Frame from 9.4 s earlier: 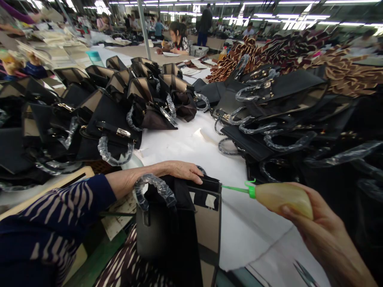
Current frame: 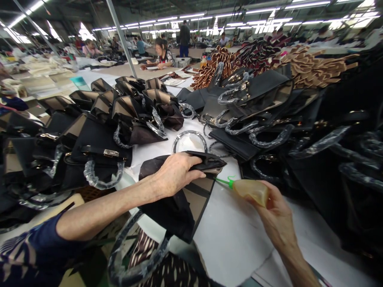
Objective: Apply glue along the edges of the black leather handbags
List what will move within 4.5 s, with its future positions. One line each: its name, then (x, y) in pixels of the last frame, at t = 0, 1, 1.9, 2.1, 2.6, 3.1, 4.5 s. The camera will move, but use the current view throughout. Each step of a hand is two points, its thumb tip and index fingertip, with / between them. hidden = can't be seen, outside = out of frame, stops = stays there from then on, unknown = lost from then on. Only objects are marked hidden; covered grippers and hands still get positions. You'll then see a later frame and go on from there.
glue squeeze bottle with green nozzle: (249, 191) (249, 197) (249, 203) (250, 205) (252, 210) (253, 211) (249, 232)
black leather handbag with wrapped handles: (178, 195) (177, 201) (176, 205) (176, 208) (176, 212) (175, 214) (179, 211)
left hand: (203, 174)/(199, 170) (202, 181)/(198, 174) (201, 185)/(197, 176) (201, 187)/(197, 178) (198, 195)/(195, 184) stops
right hand: (247, 194)/(256, 182) (249, 201)/(255, 187) (248, 206)/(255, 192) (248, 209)/(254, 194) (251, 210)/(254, 199) (251, 210)/(255, 200) (247, 238)/(252, 216)

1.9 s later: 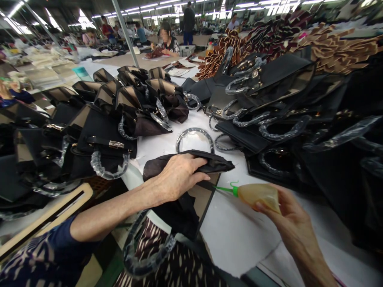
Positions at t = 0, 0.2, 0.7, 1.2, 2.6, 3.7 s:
glue squeeze bottle with green nozzle: (257, 197) (258, 199) (260, 204) (261, 204) (256, 225) (255, 247)
black leather handbag with wrapped handles: (183, 196) (182, 199) (183, 203) (182, 205) (185, 203) (184, 200)
left hand: (208, 178)/(204, 169) (207, 179)/(204, 170) (204, 187)/(202, 177) (203, 188)/(201, 179) (204, 187)/(202, 178) (204, 185)/(202, 176)
right hand: (256, 200)/(263, 186) (257, 202)/(263, 188) (260, 204)/(262, 192) (260, 204)/(264, 194) (255, 230)/(259, 210) (256, 247)/(250, 228)

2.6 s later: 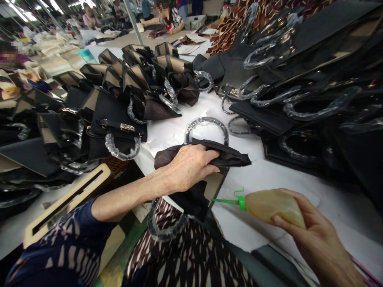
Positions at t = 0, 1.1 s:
glue squeeze bottle with green nozzle: (272, 208) (269, 228)
right hand: (270, 213)/(276, 194) (271, 228)/(264, 211)

